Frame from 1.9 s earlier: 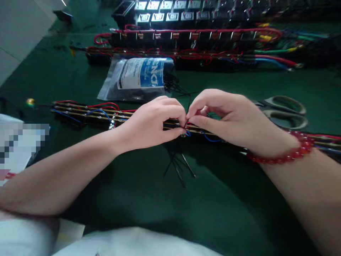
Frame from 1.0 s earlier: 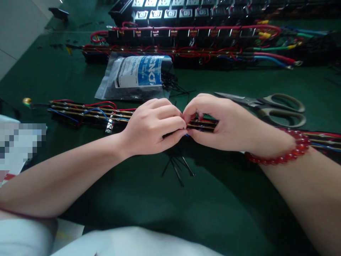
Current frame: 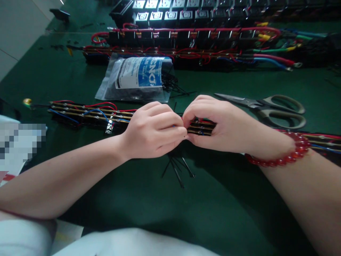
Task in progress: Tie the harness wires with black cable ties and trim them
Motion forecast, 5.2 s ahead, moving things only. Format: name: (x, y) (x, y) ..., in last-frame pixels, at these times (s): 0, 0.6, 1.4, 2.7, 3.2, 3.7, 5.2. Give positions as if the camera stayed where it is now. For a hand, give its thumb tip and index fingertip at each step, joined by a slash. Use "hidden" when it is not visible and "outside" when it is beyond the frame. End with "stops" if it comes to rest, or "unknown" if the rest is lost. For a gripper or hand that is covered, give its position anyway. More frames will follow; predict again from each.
long black socket strip with brass rails and wire harness: (192, 127) (191, 127) (190, 130) (191, 128) (191, 126) (191, 126) (206, 126)
black cable tie: (185, 135) (183, 132) (183, 135) (184, 134) (184, 130) (183, 128) (204, 148)
left hand: (185, 134)/(179, 136) (188, 141)/(179, 144) (189, 150)/(185, 147) (188, 147)/(174, 151) (189, 143)/(178, 145) (187, 141)/(182, 142) (183, 127)/(178, 116)
right hand: (186, 132)/(185, 131) (186, 132)/(186, 131) (185, 134)/(186, 133) (187, 131)/(177, 122) (187, 124)/(181, 123) (182, 125)/(178, 122) (202, 131)/(204, 123)

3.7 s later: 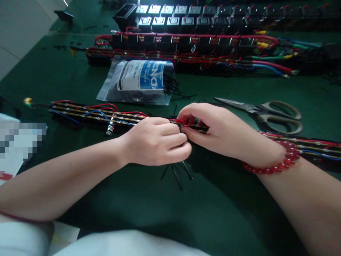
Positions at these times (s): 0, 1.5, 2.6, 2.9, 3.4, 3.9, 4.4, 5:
long black socket strip with brass rails and wire harness: (191, 129) (206, 130) (208, 129) stops
black cable tie: (183, 131) (204, 151) stops
black cable tie: (188, 171) (188, 171) (189, 171) (189, 170) (194, 166) (194, 164) (176, 113) (183, 124)
left hand: (187, 144)/(182, 145) (183, 130)/(178, 119) (190, 157)/(175, 150) (187, 149)/(181, 150) (187, 149)/(177, 153) (185, 149)/(179, 150) (185, 143)/(179, 148) (173, 121)/(175, 125)
right hand: (182, 128)/(179, 125) (202, 134)/(204, 126) (187, 136)/(196, 128) (186, 134)/(195, 129) (183, 123)/(183, 111) (187, 118)/(184, 110) (196, 104)/(192, 114) (185, 133)/(184, 127)

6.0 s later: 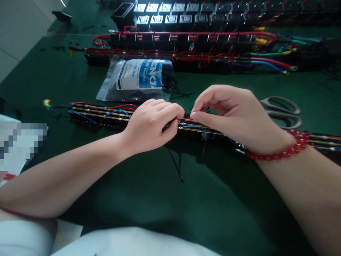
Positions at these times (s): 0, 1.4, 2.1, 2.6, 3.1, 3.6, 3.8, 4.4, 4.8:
black cable tie: (189, 117) (199, 110) stops
right hand: (187, 117)/(194, 114) (193, 109)/(199, 107) (190, 114)/(198, 113) (187, 116)/(194, 116) (191, 114)/(196, 114) (191, 108)/(196, 113) (190, 110)/(195, 115) (187, 110)/(193, 116) (185, 112)/(193, 119)

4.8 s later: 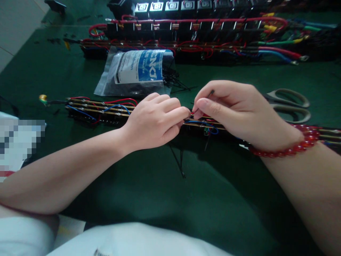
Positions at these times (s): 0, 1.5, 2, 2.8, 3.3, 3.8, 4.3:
left hand: (178, 117)/(181, 118) (179, 117)/(181, 118) (179, 117)/(180, 118) (178, 117)/(181, 118) (189, 160)/(183, 155) (185, 147)/(179, 149) (191, 142)/(186, 146)
right hand: (188, 105)/(196, 113) (185, 108)/(194, 114) (186, 106)/(194, 114) (187, 105)/(195, 115) (190, 101)/(197, 114) (189, 97)/(197, 113) (190, 101)/(196, 115)

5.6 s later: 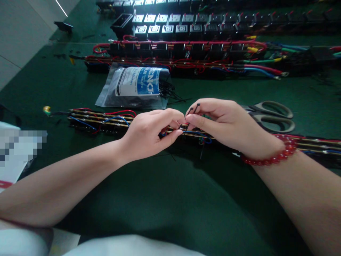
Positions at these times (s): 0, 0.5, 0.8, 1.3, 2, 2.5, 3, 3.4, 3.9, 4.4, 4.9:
long black socket strip with brass rails and wire harness: (208, 135) (207, 134) (208, 134) (209, 134) (228, 142) (220, 139) (218, 140) (217, 141) (217, 141) stops
black cable tie: (192, 114) (195, 113) (192, 118) (201, 103) (199, 105) (189, 116) (181, 126) (182, 127) (180, 131) (176, 133) (174, 132)
left hand: (179, 129)/(182, 125) (177, 124)/(178, 125) (175, 123)/(177, 128) (169, 140)/(168, 121) (174, 139)/(174, 127) (169, 136)/(167, 131) (167, 138)/(172, 130) (174, 151)/(174, 125) (176, 154)/(174, 127) (169, 127)/(174, 135) (167, 125)/(169, 131)
right hand: (176, 121)/(189, 127) (184, 118)/(183, 121) (181, 124)/(181, 127) (201, 90)/(199, 100) (198, 89)/(199, 101) (187, 105)/(188, 112) (178, 119)/(180, 124) (177, 120)/(181, 125) (177, 127)/(182, 133) (175, 136)/(179, 140) (175, 137)/(178, 140)

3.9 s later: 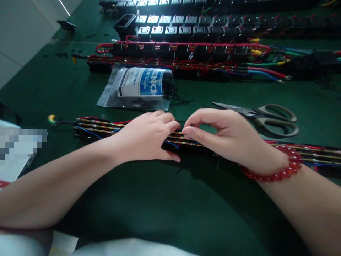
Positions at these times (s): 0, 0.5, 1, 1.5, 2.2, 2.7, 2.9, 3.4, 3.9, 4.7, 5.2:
black cable tie: (183, 133) (179, 135) (176, 133) (176, 132) (177, 127) (178, 129) (179, 126) (180, 128) stops
left hand: (178, 156)/(176, 128) (172, 129)/(176, 137) (169, 127)/(171, 133) (168, 122)/(172, 129) (170, 123)/(174, 120) (174, 125)/(176, 126) (173, 125)/(177, 127) stops
right hand: (180, 129)/(185, 135) (178, 138)/(182, 143) (178, 139)/(181, 142) (179, 134)/(179, 139) (182, 129)/(182, 131) (180, 128)/(181, 130) (182, 125)/(181, 128) (181, 127)/(181, 129) stops

